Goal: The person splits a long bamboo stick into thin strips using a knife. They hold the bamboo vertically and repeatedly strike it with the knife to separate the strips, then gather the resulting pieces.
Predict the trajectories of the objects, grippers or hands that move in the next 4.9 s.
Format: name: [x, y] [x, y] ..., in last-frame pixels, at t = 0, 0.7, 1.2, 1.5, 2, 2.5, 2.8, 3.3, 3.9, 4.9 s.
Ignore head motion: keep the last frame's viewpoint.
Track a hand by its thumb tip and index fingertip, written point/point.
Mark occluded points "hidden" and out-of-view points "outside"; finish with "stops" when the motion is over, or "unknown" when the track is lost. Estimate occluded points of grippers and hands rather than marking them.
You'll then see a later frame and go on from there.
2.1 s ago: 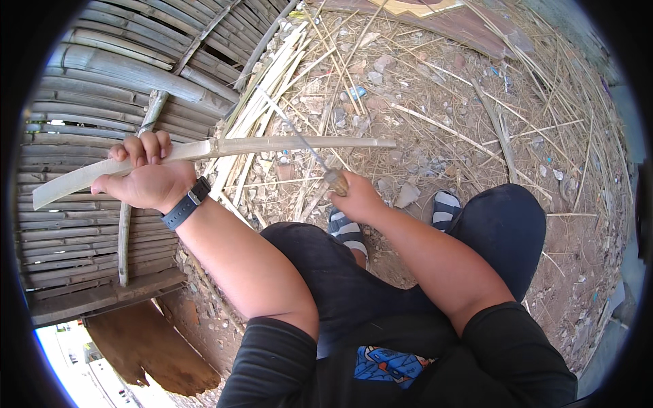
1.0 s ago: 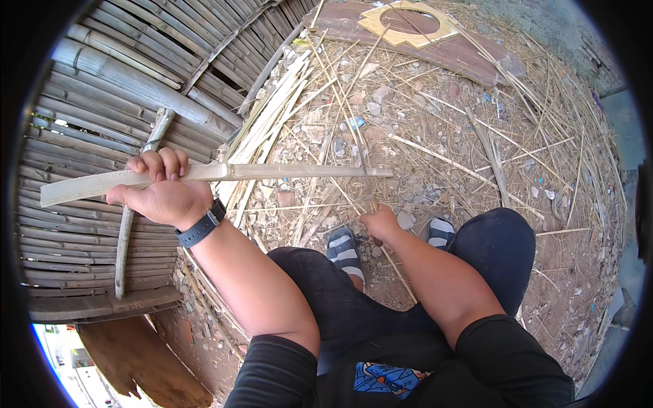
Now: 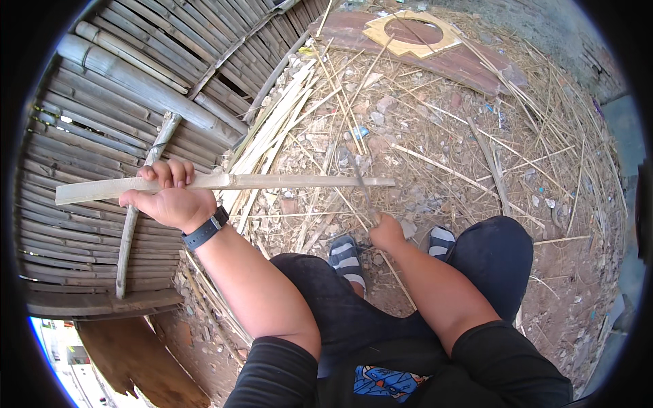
long knife with wooden handle: [362, 186] [362, 183] [351, 181] [334, 178] [328, 174] [323, 172] [327, 176] [327, 174] [310, 180] [343, 181]
right hand: [368, 229]/[375, 222] [365, 228]/[370, 221] [359, 225]/[369, 218] [354, 219]/[364, 202] [354, 210]/[363, 195] [343, 219]/[353, 206] [352, 216]/[360, 204] [348, 217]/[360, 203] [341, 220]/[351, 208] [352, 225]/[360, 216]

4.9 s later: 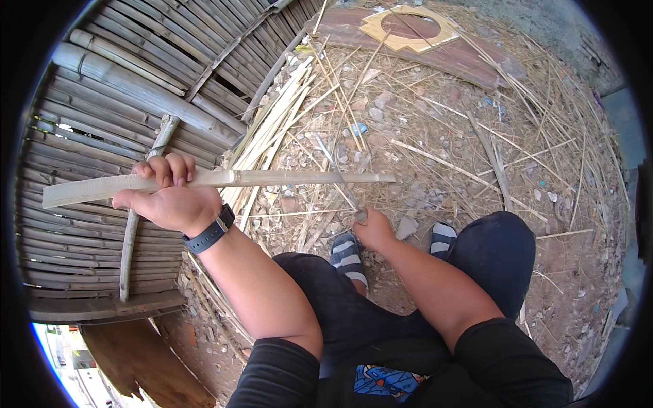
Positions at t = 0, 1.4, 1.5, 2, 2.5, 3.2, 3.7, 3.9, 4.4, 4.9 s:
long knife with wooden handle: [341, 178] [344, 176] [356, 178] [339, 174] [337, 170] [336, 172] [344, 175] [343, 172] [339, 168] [344, 173]

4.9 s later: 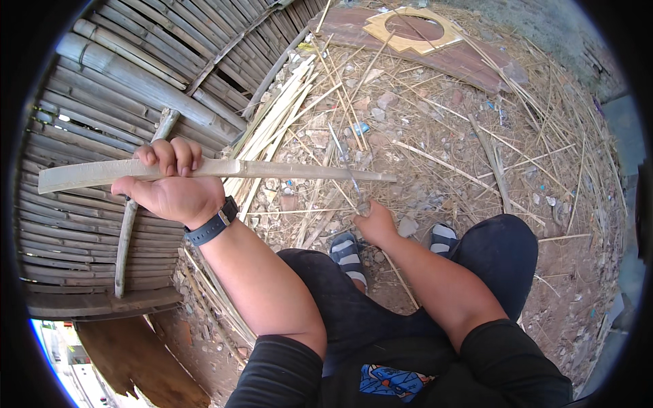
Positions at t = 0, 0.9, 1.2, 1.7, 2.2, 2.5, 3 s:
long knife with wooden handle: [349, 171] [357, 174] [337, 173] [337, 172] [343, 170] [329, 162] [334, 167]
right hand: [356, 217]/[366, 205] [356, 218]/[368, 209] [351, 218]/[362, 206] [350, 218]/[360, 207] [352, 217]/[359, 206] [343, 215]/[353, 202] [349, 216]/[359, 204]

